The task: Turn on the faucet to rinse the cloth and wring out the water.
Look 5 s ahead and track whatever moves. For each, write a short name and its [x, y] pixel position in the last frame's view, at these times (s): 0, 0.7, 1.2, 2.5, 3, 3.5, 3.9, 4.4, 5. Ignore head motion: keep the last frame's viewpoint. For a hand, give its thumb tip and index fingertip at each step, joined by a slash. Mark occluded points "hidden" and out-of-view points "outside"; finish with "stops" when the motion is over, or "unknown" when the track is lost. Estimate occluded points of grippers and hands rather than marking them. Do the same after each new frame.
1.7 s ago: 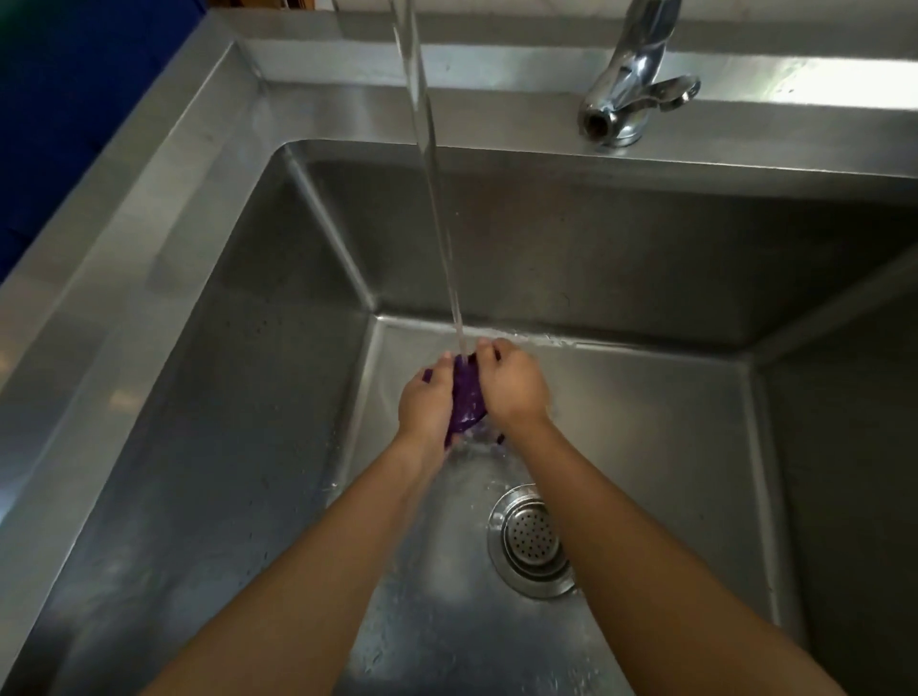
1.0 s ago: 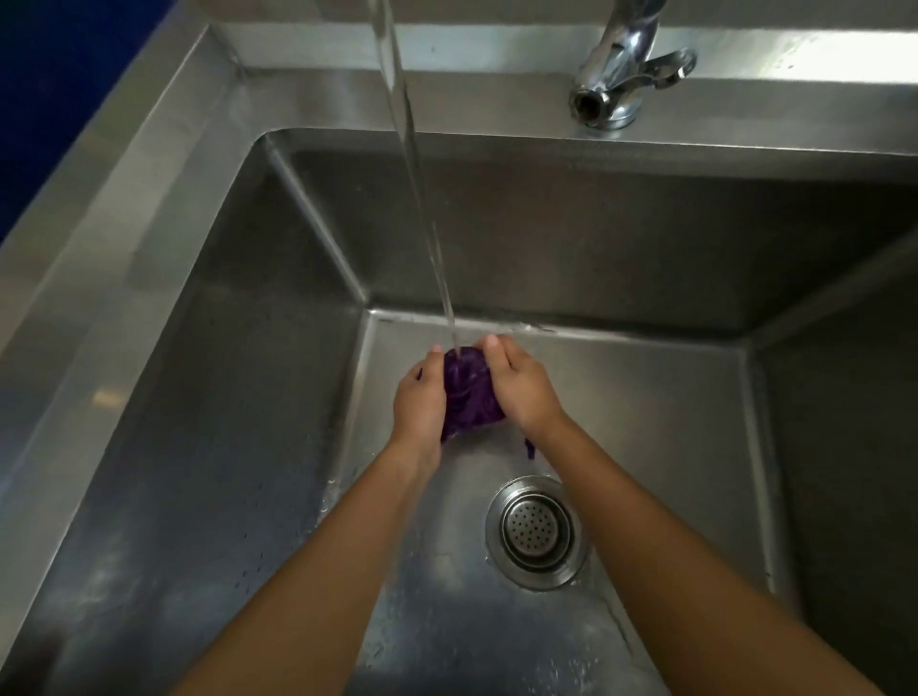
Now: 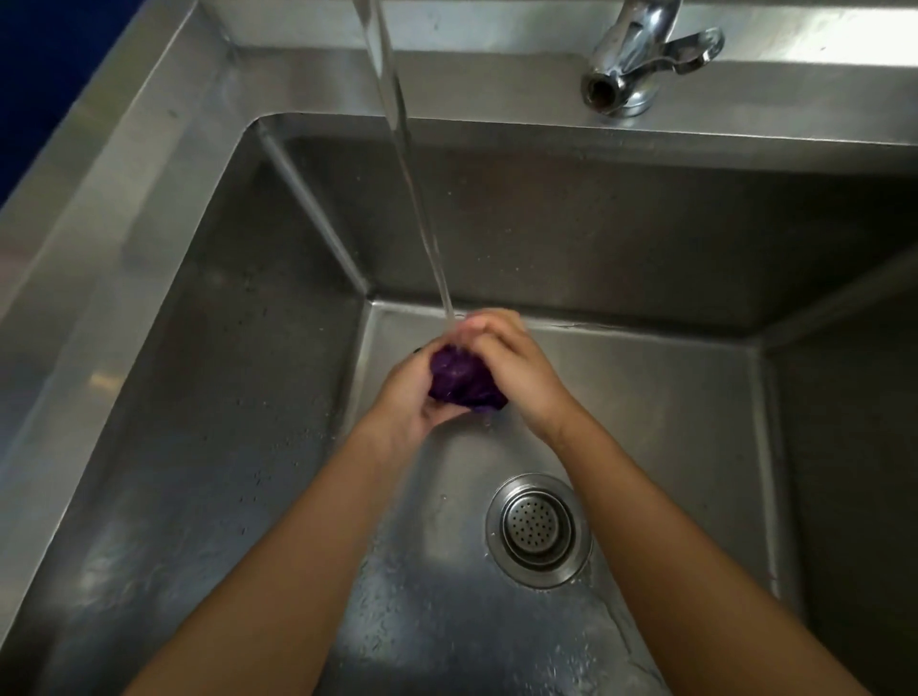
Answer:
purple cloth: [466, 379] [449, 365] [487, 362] [496, 337] [487, 371] [510, 372] [502, 347] [490, 361] [488, 358]
chrome faucet handle: [691, 50] [691, 50] [691, 50] [663, 107] [671, 107] stops
left hand: [459, 335]/[473, 341] [417, 311]/[461, 347] [454, 299]/[474, 335] [456, 292]/[477, 309] [479, 321]/[496, 347] [482, 309]/[491, 298] [494, 329]/[509, 340] [441, 290]/[475, 344] [442, 310]/[449, 317]
right hand: [459, 340]/[448, 334] [450, 306]/[460, 331] [495, 273]/[478, 338] [701, 76]/[605, 134] [467, 340]/[488, 337] [522, 314]/[502, 383] [463, 375]/[467, 309] [506, 304]/[513, 353] [541, 297]/[520, 302]

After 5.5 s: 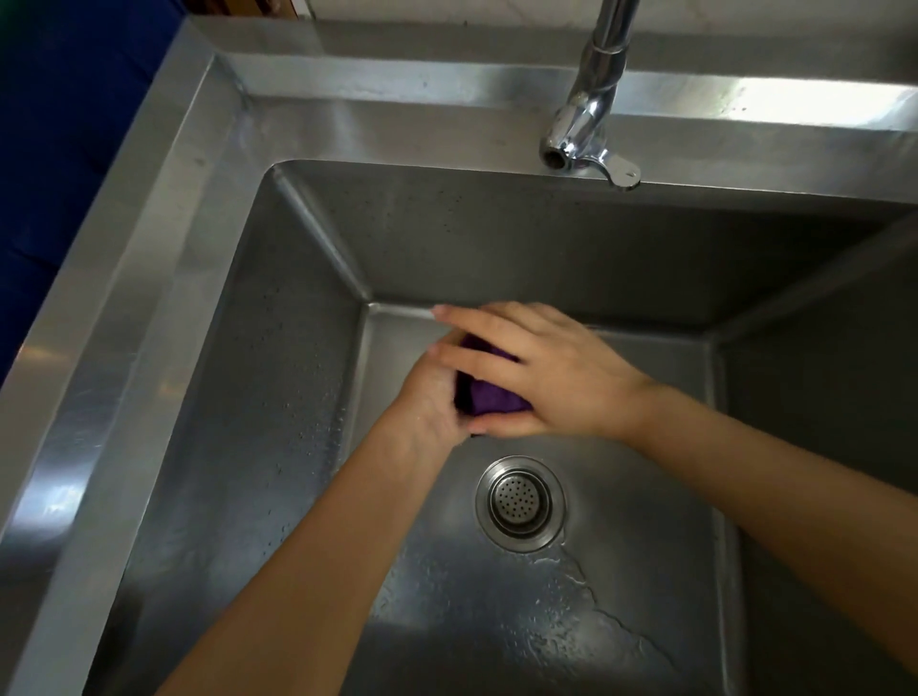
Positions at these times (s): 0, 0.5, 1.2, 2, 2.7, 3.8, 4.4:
purple cloth: [488, 382] [478, 357] [498, 356] [512, 360] [483, 355] [496, 337] [506, 351]
left hand: [487, 317]/[512, 328] [453, 299]/[481, 323] [471, 308]/[489, 338] [493, 308]/[500, 338] [480, 321]/[497, 340] [470, 251]/[477, 309] [466, 290]/[484, 321]
right hand: [458, 414]/[433, 340] [468, 305]/[476, 312] [496, 299]/[491, 277] [524, 300]/[510, 350] [475, 314]/[473, 310] [513, 284]/[491, 324] [511, 311]/[498, 335]

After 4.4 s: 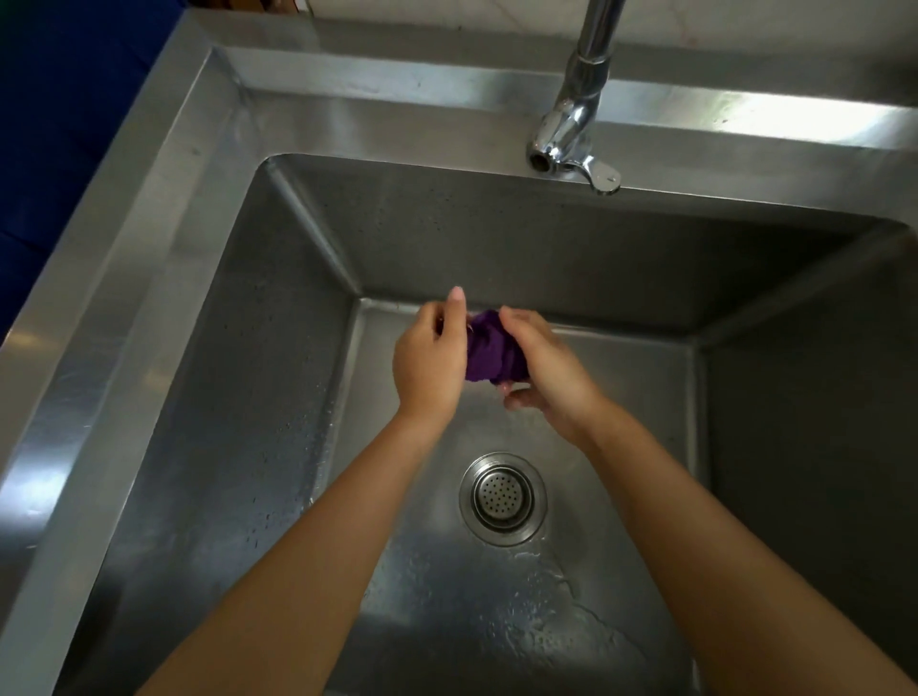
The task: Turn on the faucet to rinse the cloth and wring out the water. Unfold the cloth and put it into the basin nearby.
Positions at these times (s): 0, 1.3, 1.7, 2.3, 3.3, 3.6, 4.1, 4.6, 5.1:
purple cloth: [491, 347] [660, 319] outside hidden hidden hidden hidden hidden hidden
left hand: [453, 286]/[471, 317] [593, 292]/[602, 292] outside unknown
right hand: [497, 308]/[483, 331] [753, 294]/[705, 282] outside unknown

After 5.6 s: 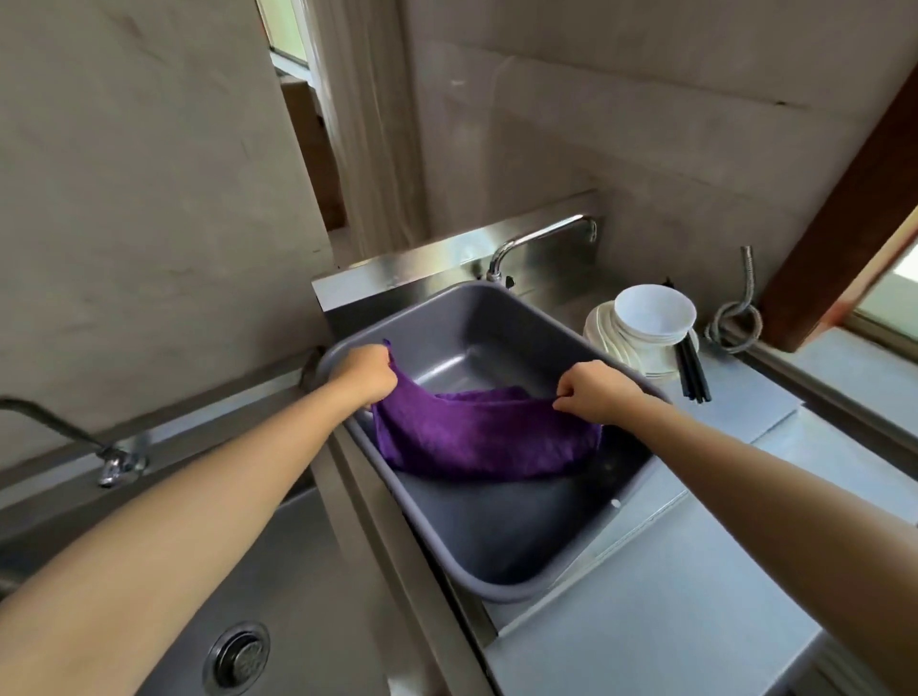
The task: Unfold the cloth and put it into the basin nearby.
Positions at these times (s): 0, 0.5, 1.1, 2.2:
purple cloth: [480, 431] [480, 426] [466, 415] [480, 313]
left hand: [377, 373]/[386, 376] [441, 405]/[449, 399] [515, 406]/[505, 385] [442, 235]/[448, 236]
right hand: [556, 401]/[561, 405] [541, 421]/[534, 410] [516, 375]/[510, 368] [532, 224]/[516, 216]

